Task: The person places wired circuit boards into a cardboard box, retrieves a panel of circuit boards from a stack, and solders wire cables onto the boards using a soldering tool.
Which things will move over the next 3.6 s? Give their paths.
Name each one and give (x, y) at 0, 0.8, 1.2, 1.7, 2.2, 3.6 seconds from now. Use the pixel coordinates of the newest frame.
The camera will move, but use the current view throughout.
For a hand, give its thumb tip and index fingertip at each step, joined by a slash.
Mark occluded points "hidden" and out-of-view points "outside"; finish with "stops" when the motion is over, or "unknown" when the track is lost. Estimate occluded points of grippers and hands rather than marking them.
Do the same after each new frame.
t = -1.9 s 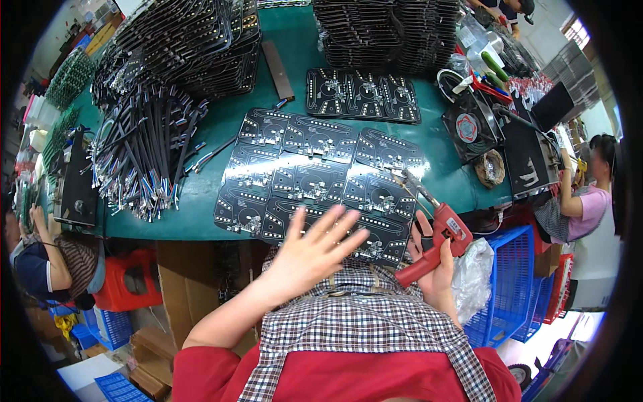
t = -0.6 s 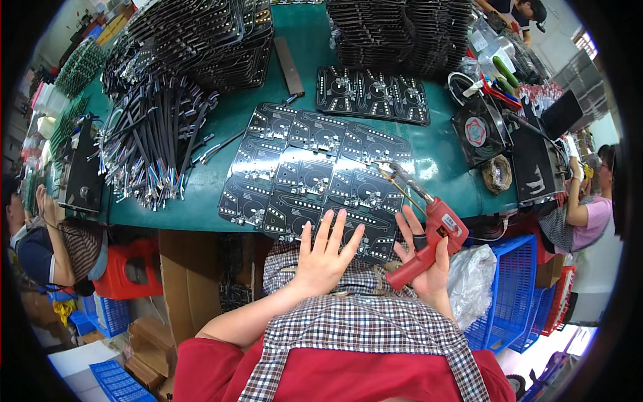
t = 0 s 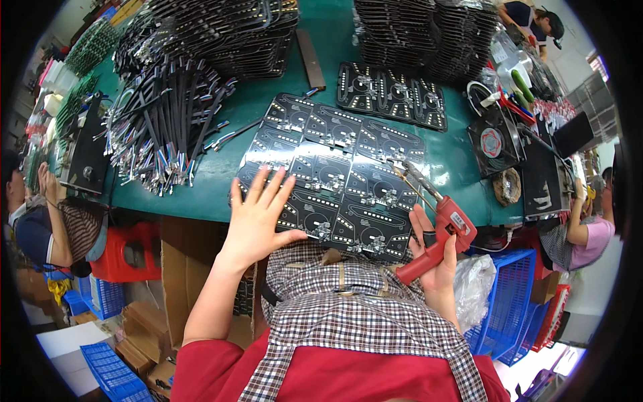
red soldering gun: (450, 227) (448, 229) (447, 231) (467, 229) (486, 245) (486, 254)
black three-board circuit panel: (392, 95) (392, 95) (392, 95) (392, 95) (387, 96) (415, 227)
left hand: (302, 237)/(291, 180) (295, 244)/(301, 192) (346, 267)/(378, 229) (348, 261)/(370, 217) (357, 91)/(346, 55) (458, 184)/(469, 174)
right hand: (457, 235)/(435, 206) (451, 240)/(435, 209) (452, 238)/(431, 210) (472, 240)/(450, 212) (489, 254)/(477, 229) (493, 267)/(484, 241)

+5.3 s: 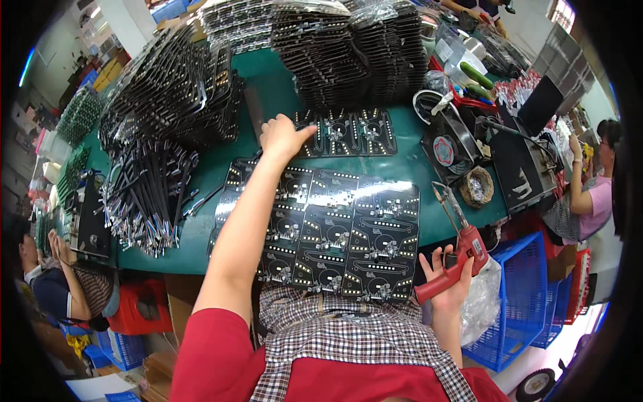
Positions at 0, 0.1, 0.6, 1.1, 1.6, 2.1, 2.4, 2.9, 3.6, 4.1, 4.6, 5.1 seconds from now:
red soldering gun: (468, 251) (469, 250) (470, 254) (470, 247) (473, 243) (465, 244) (464, 242) (489, 241) (497, 206) (500, 210) (500, 201) (500, 201)
black three-board circuit panel: (344, 133) (345, 131) (340, 135) (346, 132) (328, 93) (141, 36) (154, 55) (146, 60) (157, 57) stops
stack of black circuit panels: (156, 85) (156, 85) (156, 85) (156, 85) (156, 85) (156, 85) (156, 85) (156, 85) (156, 85) (156, 85) (156, 85) (169, 74)
left hand: (314, 130)/(280, 124) (321, 134)/(285, 123) (316, 123)/(289, 103) (317, 120)/(295, 105) (282, 81)/(280, 68) (105, 52)/(102, 46) (120, 77)/(118, 72) (109, 75)/(111, 74) (115, 71)/(121, 73) (123, 71)/(130, 76) (118, 59)/(129, 70) (127, 61)/(141, 63)
right hand: (473, 259)/(459, 243) (474, 259)/(460, 242) (475, 261)/(459, 247) (475, 256)/(458, 242) (479, 253)/(465, 235) (472, 253)/(452, 241) (470, 252)/(453, 238) (498, 249)/(481, 229) (505, 195)/(499, 191) (513, 200)/(490, 217) (463, 153)/(453, 173) (192, 27)/(219, 39)

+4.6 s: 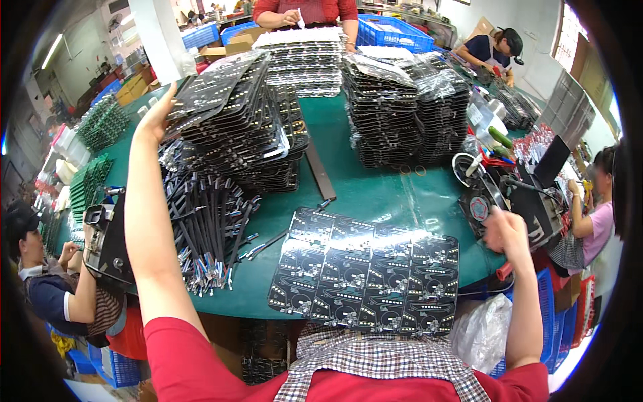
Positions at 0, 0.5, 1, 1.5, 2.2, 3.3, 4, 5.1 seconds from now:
black three-board circuit panel: (216, 88) (223, 85) (225, 85) (245, 81) (280, 61) (419, 180) (421, 182) (420, 168)
stack of black circuit panels: (226, 116) (230, 110) (231, 107) (248, 99) (279, 101) (410, 194) (412, 195) (414, 186)
left hand: (175, 79)/(181, 94) (186, 84)/(200, 90) (203, 89)/(213, 95) (223, 82)/(228, 88) (236, 33)/(259, 49) (403, 164)/(400, 167) (413, 170)/(413, 147) (355, 220)/(368, 183)
right hand: (498, 212)/(488, 228) (267, 67)/(284, 85) (264, 48)/(254, 90) (295, 60)/(263, 78) (374, 21)/(323, 35) (447, 213)/(421, 204) (440, 210)/(419, 207) (429, 264)/(428, 236)

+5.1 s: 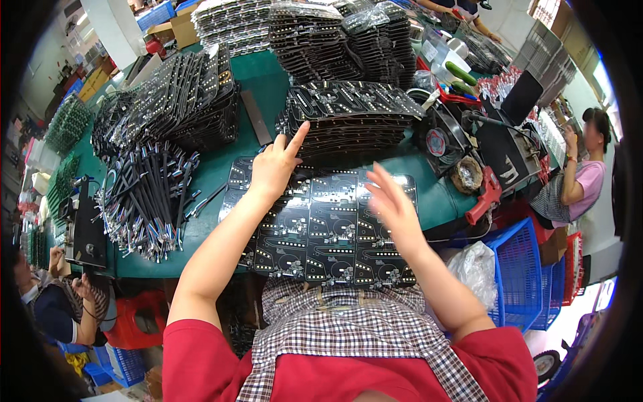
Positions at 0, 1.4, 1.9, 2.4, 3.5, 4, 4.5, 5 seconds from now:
plastic-topped bundle of circuit panels: (304, 18) (304, 18) (304, 18) (302, 22) (310, 20) (334, 19) (342, 21) (346, 14)
left hand: (296, 165)/(301, 123) (290, 119)/(274, 94) (306, 123)/(297, 98) (251, 43)/(271, 51) (280, 9)/(297, 18) (310, 20)/(311, 24) (315, 19)/(316, 23) (310, 7)/(319, 20)
right hand: (372, 202)/(371, 173) (371, 96)/(370, 94) (334, 116)/(341, 92) (341, 108)/(344, 90) (380, 29)/(383, 21) (403, 27)/(400, 19) (332, 13)/(332, 10) (340, 13)/(343, 11)

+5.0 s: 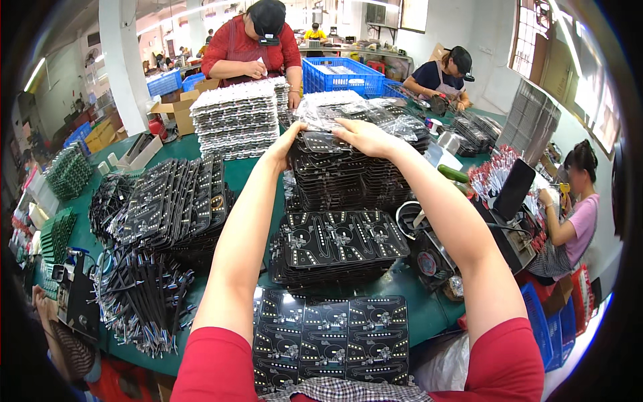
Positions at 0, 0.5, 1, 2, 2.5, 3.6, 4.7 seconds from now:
left hand: (306, 122)/(315, 133) (298, 118)/(314, 126) (278, 277)/(271, 239) (269, 389)/(274, 360) (279, 393)/(264, 354) (303, 401)/(307, 369) (311, 395)/(317, 371)
right hand: (335, 133)/(339, 125) (344, 136)/(345, 127) (381, 229)/(374, 188) (330, 393)/(309, 375) (329, 393)/(308, 375) (366, 394)/(357, 369) (369, 391)/(359, 373)

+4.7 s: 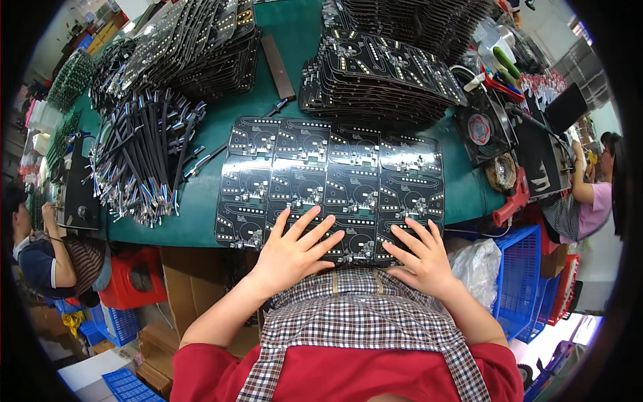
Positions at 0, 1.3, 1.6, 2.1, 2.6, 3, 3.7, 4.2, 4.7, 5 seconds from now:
red soldering gun: (518, 193) (518, 193) (518, 193) (518, 193) (518, 193) (518, 193) (517, 194) (516, 194) (518, 195) (524, 217)
black wire cable: (214, 154) (225, 119) (207, 105) (209, 122) stops
flat metal bar: (277, 67) (277, 67) (277, 67) (273, 53) (301, 100) (355, 131) (365, 133) stops
left hand: (328, 268)/(341, 234) (212, 130)/(210, 125) (195, 130)/(189, 111) (314, 239)/(308, 201) (308, 233)/(301, 196) (305, 236)/(300, 200) (336, 266)/(339, 215) (373, 269)/(392, 234) unknown
right hand: (392, 271)/(387, 244) (249, 169)/(251, 135) (249, 164)/(254, 132) (276, 66)/(276, 52) (292, 93)/(295, 91) (396, 145)/(376, 127) (511, 175)/(508, 166) (508, 199)/(498, 209) (510, 199)/(504, 198) (507, 229)/(507, 221)

